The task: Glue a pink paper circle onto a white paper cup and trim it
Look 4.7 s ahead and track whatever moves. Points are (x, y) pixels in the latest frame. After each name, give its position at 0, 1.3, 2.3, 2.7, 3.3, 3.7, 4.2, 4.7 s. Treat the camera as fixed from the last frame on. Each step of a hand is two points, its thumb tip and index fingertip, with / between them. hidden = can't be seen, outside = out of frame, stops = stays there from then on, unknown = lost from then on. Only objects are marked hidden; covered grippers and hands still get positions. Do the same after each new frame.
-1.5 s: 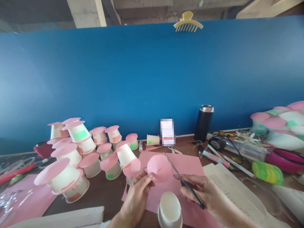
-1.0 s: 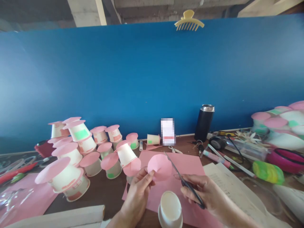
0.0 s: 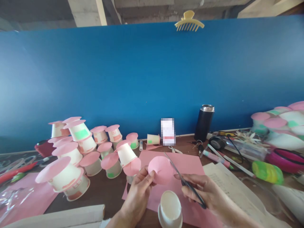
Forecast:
pink paper circle: (161, 170) (160, 170) (160, 171) (160, 171) (163, 170) (162, 168) (168, 172) (169, 187)
left hand: (154, 170)/(156, 173) (155, 170)/(156, 175) (154, 171)/(158, 172) (155, 171)/(158, 172) (156, 173)/(157, 176) (161, 177)/(162, 174) (167, 182)/(169, 178) (159, 175)/(158, 182)
right hand: (180, 185)/(172, 179) (179, 185)/(172, 180) (184, 182)/(193, 184) (190, 187)/(190, 187) (197, 184)/(194, 188) (184, 172)/(178, 172) (176, 186)/(176, 192) (183, 197)/(186, 201)

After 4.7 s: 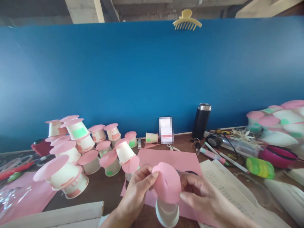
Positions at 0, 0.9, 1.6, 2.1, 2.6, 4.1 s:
pink paper circle: (167, 182) (170, 197) (168, 201) (169, 190) (168, 198) (169, 205)
left hand: (156, 171)/(156, 178) (164, 179)/(158, 185) (164, 177)/(155, 187) (163, 183)/(154, 185) (161, 182)/(155, 185) (165, 187)/(159, 187)
right hand: (180, 192)/(182, 196) (179, 185)/(184, 197) (178, 204)/(191, 205) (180, 194)/(188, 201) (179, 196)/(192, 202) (174, 199)/(192, 203)

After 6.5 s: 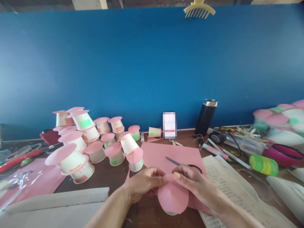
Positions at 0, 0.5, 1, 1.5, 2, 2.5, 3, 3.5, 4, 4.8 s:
pink paper circle: (173, 194) (173, 194) (173, 194) (174, 194) (174, 197) (173, 195) (174, 197) (173, 198) (173, 199) (174, 201)
left hand: (170, 178)/(165, 180) (169, 200)/(167, 176) (169, 201)/(168, 176) (173, 207)/(167, 172) (170, 198)/(166, 174) (169, 185)/(166, 174) (169, 174)/(161, 180) (170, 176)/(163, 182) (172, 175)/(164, 182) (172, 182)/(165, 183)
right hand: (174, 171)/(172, 175) (177, 200)/(173, 168) (176, 200)/(172, 171) (173, 203)/(172, 167) (181, 193)/(175, 164) (179, 188)/(174, 166) (177, 174)/(173, 168) (176, 177)/(172, 175) (175, 178)/(170, 177) (171, 176)/(170, 182)

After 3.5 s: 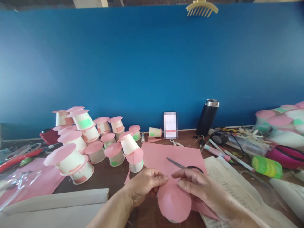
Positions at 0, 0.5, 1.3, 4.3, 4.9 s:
left hand: (172, 178)/(163, 183) (173, 177)/(165, 183) (174, 184)/(166, 185) unknown
right hand: (178, 179)/(173, 176) (176, 180)/(171, 178) (172, 178)/(171, 184) (174, 211)/(167, 177) (183, 204)/(174, 174)

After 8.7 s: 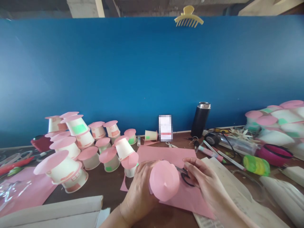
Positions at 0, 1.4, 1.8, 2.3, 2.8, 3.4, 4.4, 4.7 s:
pink paper circle: (164, 181) (157, 156) (158, 156) (161, 164) (173, 180) (170, 180) stops
white paper cup: (153, 187) (156, 171) (152, 169) (169, 180) hidden hidden hidden hidden
left hand: (157, 186)/(161, 164) (149, 160)/(161, 173) (147, 162)/(162, 171) (165, 178)/(165, 169) (164, 189)/(166, 174) (167, 188)/(164, 178) (167, 189)/(166, 177) (169, 191)/(166, 178)
right hand: (184, 161)/(183, 162) (182, 168)/(179, 174) (183, 164)/(181, 173) (190, 164)/(186, 169) (173, 189)/(170, 163) (162, 197)/(157, 171) (160, 193)/(160, 166) (159, 189)/(160, 169)

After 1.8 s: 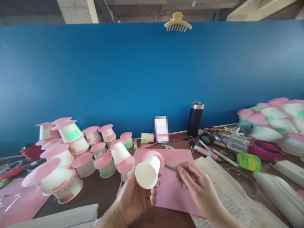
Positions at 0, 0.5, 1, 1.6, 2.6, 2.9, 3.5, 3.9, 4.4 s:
pink paper circle: (153, 159) (156, 167) (169, 182) (166, 183) stops
white paper cup: (148, 172) (163, 183) hidden hidden hidden hidden hidden hidden hidden
left hand: (143, 165)/(158, 174) (160, 181)/(161, 172) (160, 192)/(162, 176) (164, 191)/(161, 181) (163, 192)/(162, 180) (166, 194)/(163, 181) (164, 195)/(161, 181) (162, 196)/(159, 182) (163, 195)/(159, 184)
right hand: (178, 166)/(176, 174) (184, 165)/(181, 170) (168, 191)/(165, 165) (158, 201)/(153, 174) (157, 196)/(155, 169) (155, 193)/(156, 172) (155, 190)/(158, 166) (158, 190)/(163, 167) (162, 190)/(167, 166)

